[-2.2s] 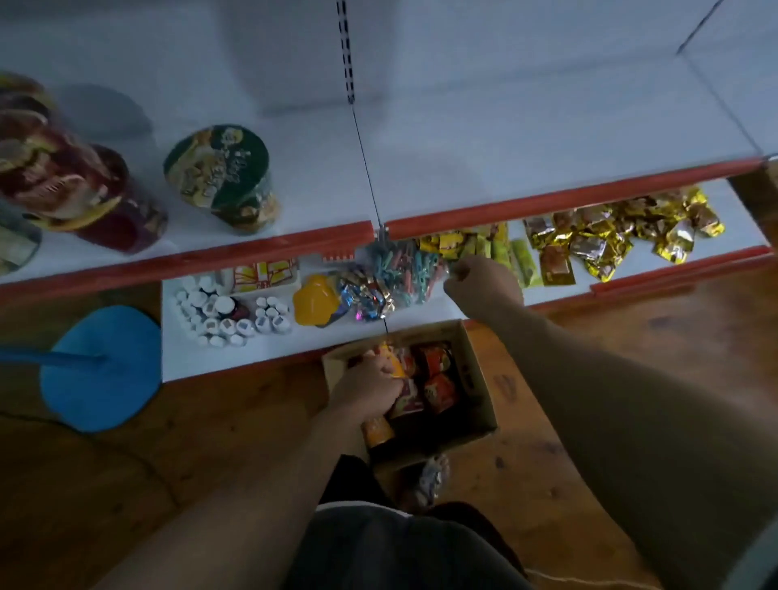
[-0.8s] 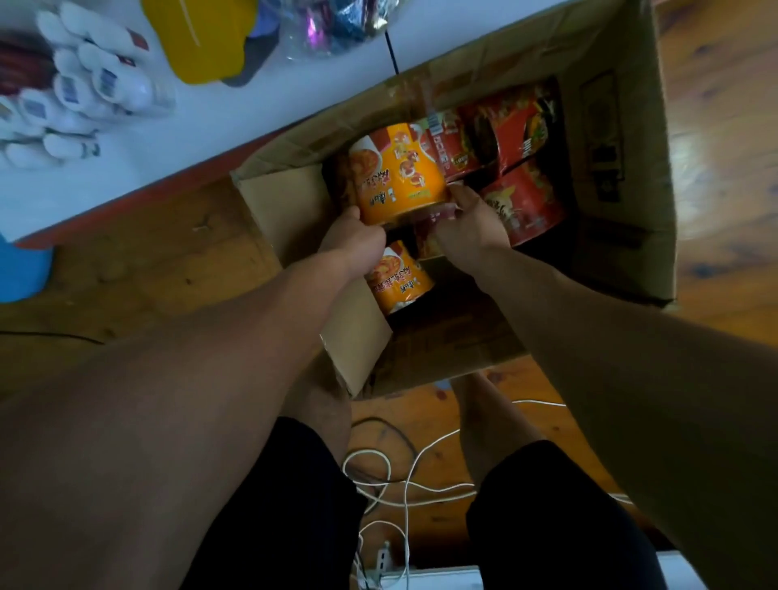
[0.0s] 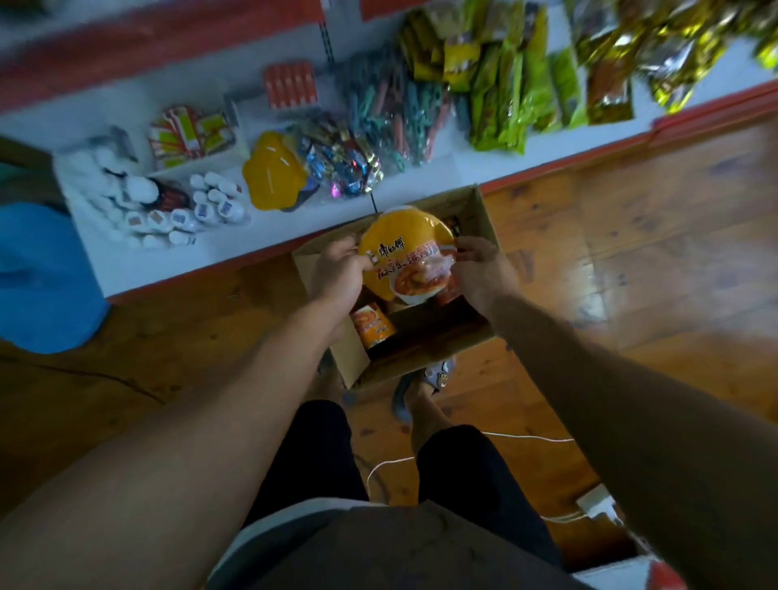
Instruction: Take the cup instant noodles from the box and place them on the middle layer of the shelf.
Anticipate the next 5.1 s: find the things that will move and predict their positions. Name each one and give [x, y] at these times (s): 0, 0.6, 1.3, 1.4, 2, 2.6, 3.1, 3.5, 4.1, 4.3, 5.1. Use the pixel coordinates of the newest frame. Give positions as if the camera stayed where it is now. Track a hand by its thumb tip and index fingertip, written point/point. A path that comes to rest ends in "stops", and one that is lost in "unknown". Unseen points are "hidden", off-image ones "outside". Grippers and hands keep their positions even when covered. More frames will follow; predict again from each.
orange instant noodle cup: [407, 255] outside outside outside outside outside stops
left hand: [372, 259]/[371, 240] outside outside outside outside outside [397, 278]/[396, 284] [387, 326]/[381, 333] [380, 313]/[372, 299] [379, 313]/[365, 295] [380, 311]/[376, 302]
right hand: [449, 268]/[444, 241] outside outside outside outside outside [484, 74]/[481, 74] [444, 256]/[442, 257] [383, 324]/[388, 324] [380, 322]/[387, 327] [397, 327]/[398, 334]

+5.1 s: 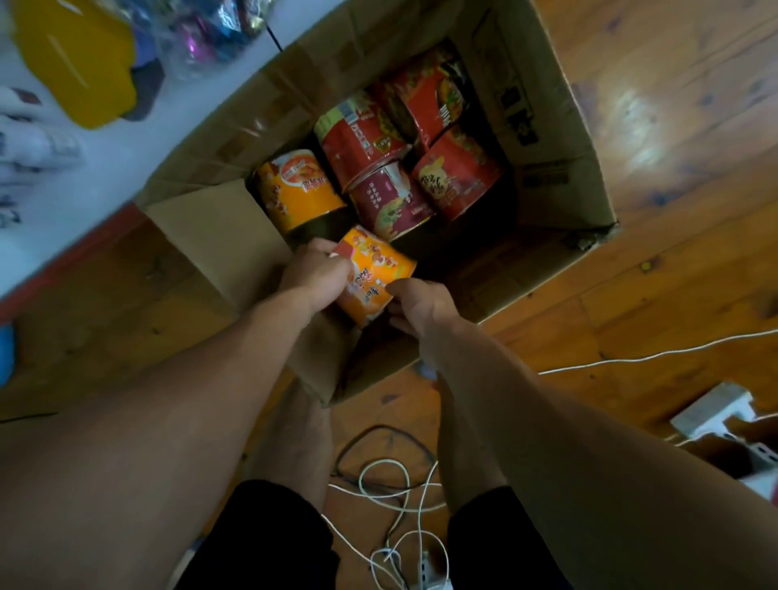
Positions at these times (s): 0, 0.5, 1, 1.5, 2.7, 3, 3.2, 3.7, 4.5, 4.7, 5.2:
orange instant noodle cup: [371, 275] [378, 227] hidden hidden hidden hidden hidden hidden hidden hidden hidden
left hand: [349, 262]/[341, 246] [317, 189]/[314, 195] unknown
right hand: [383, 285]/[391, 292] [419, 244]/[420, 239] unknown

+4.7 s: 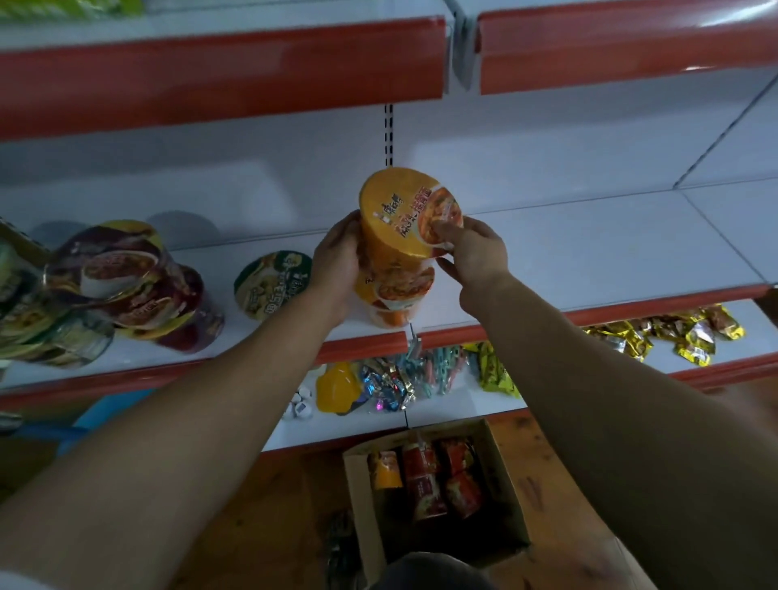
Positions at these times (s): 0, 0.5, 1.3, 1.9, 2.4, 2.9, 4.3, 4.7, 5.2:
orange instant noodle cup: [407, 223] [393, 247] stops
purple instant noodle cup: [425, 496] [425, 496] [425, 496] [425, 496] [427, 493] [427, 492] [517, 357] [507, 268] [482, 260]
left hand: [356, 222]/[367, 213] [351, 253]/[369, 240] [439, 463]/[434, 464] [426, 513]/[421, 502] [427, 506]/[418, 499] [427, 512]/[416, 497] [493, 376]/[480, 344] [508, 293]/[478, 267] [474, 275]/[453, 253]
right hand: [437, 229]/[446, 221] [425, 246]/[423, 239] [469, 386]/[470, 393] [445, 495]/[450, 500] [431, 507]/[434, 507] [439, 511]/[443, 499] [577, 373]/[571, 359] [563, 282]/[561, 264] [538, 266]/[533, 253]

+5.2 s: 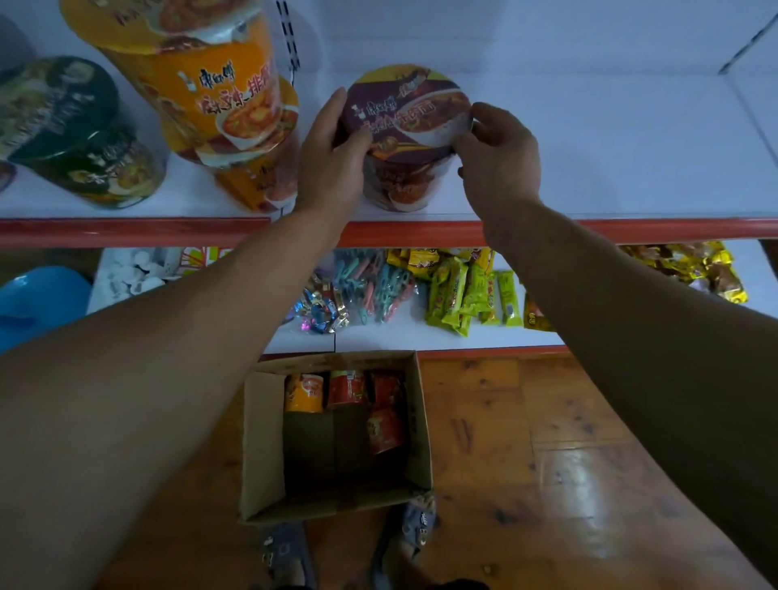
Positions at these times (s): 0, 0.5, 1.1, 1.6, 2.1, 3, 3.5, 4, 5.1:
orange instant noodle cup: [305, 393] [305, 393] [305, 393] [305, 393] [306, 392] [309, 412] [322, 452] [340, 415] [583, 224]
left hand: [361, 132]/[339, 95] [351, 182]/[342, 160] [322, 425]/[323, 429] [330, 438]/[321, 435] [315, 417]/[284, 398] [306, 428]/[289, 417] [305, 429]/[301, 430] [320, 411]/[316, 404] [555, 233]/[536, 192]
right hand: [462, 126]/[461, 107] [467, 147]/[466, 153] [371, 348]/[376, 333] [352, 413]/[358, 400] [327, 421]/[329, 403] [325, 441]/[327, 421] [334, 436]/[338, 430] [356, 396]/[361, 386] [627, 232]/[650, 221]

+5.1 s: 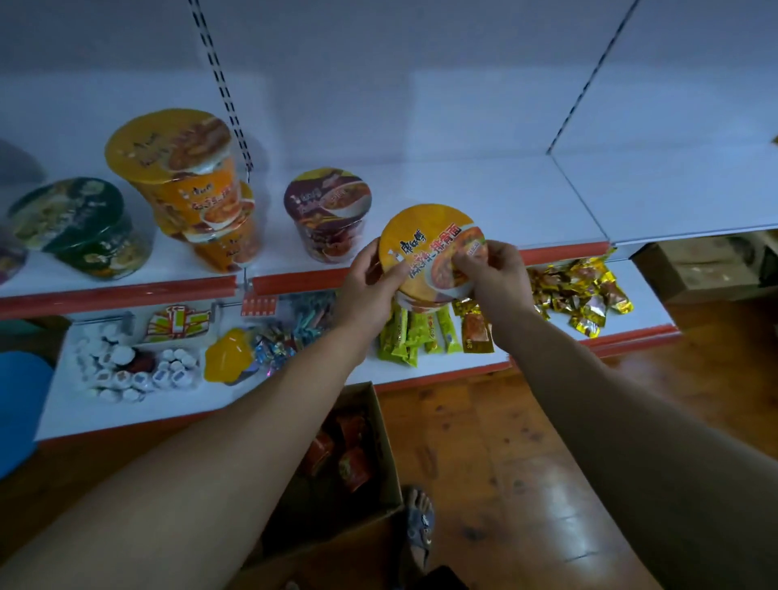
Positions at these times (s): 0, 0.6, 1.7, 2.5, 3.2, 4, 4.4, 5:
orange instant noodle cup: [432, 254] [441, 193] [433, 202] stops
red instant noodle cup: [354, 467] [354, 467] [354, 467] [350, 465] [344, 487] [323, 433] [329, 391] [496, 291]
left hand: [411, 260]/[399, 239] [427, 203]/[421, 186] [356, 385]/[357, 387] [349, 490]/[343, 489] [335, 470]/[327, 476] [306, 434]/[299, 424] [306, 398]/[296, 384] [464, 302]/[463, 283]
right hand: [455, 256]/[471, 249] [461, 193]/[465, 183] [371, 344]/[377, 331] [342, 462]/[351, 450] [337, 465]/[348, 458] [333, 430]/[347, 423] [347, 387]/[361, 374] [528, 284]/[536, 287]

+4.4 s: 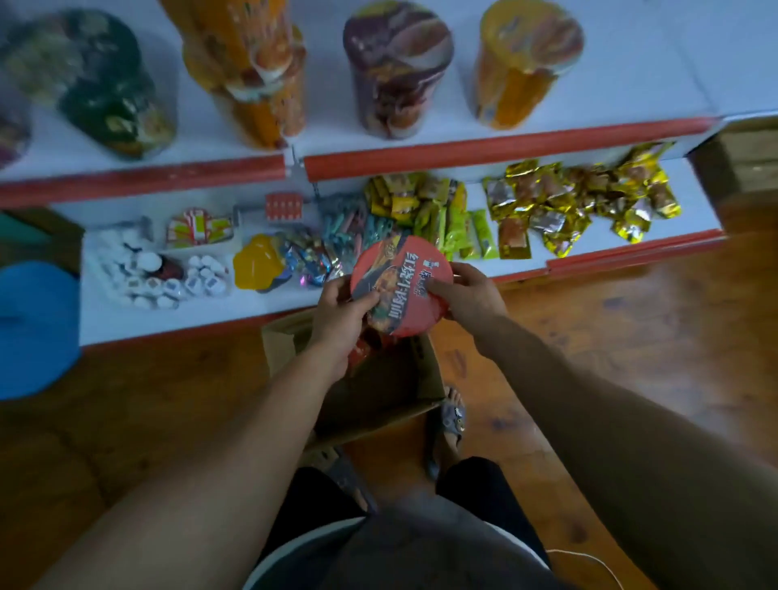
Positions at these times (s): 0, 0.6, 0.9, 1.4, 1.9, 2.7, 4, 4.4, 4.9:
red instant noodle cup: [401, 286] [676, 144] [743, 60] outside [692, 14] [704, 15] hidden hidden hidden
red instant noodle cup: [387, 329] [387, 329] [387, 329] [387, 329] [387, 329] [387, 329] [376, 326] [373, 323] [366, 354]
left hand: [378, 292]/[363, 279] [608, 166]/[610, 139] [677, 88]/[679, 61] [647, 39]/[636, 10] [652, 46]/[610, 43] [478, 224]/[476, 231] [378, 342]/[380, 347] [372, 337]/[386, 335] [376, 358]/[372, 363]
right hand: [424, 280]/[434, 268] [696, 140]/[693, 149] [747, 68]/[731, 77] [706, 21]/[702, 5] [695, 28]/[688, 35] [527, 180]/[524, 176] [374, 335]/[376, 316] [369, 332]/[372, 312] [368, 350]/[371, 331]

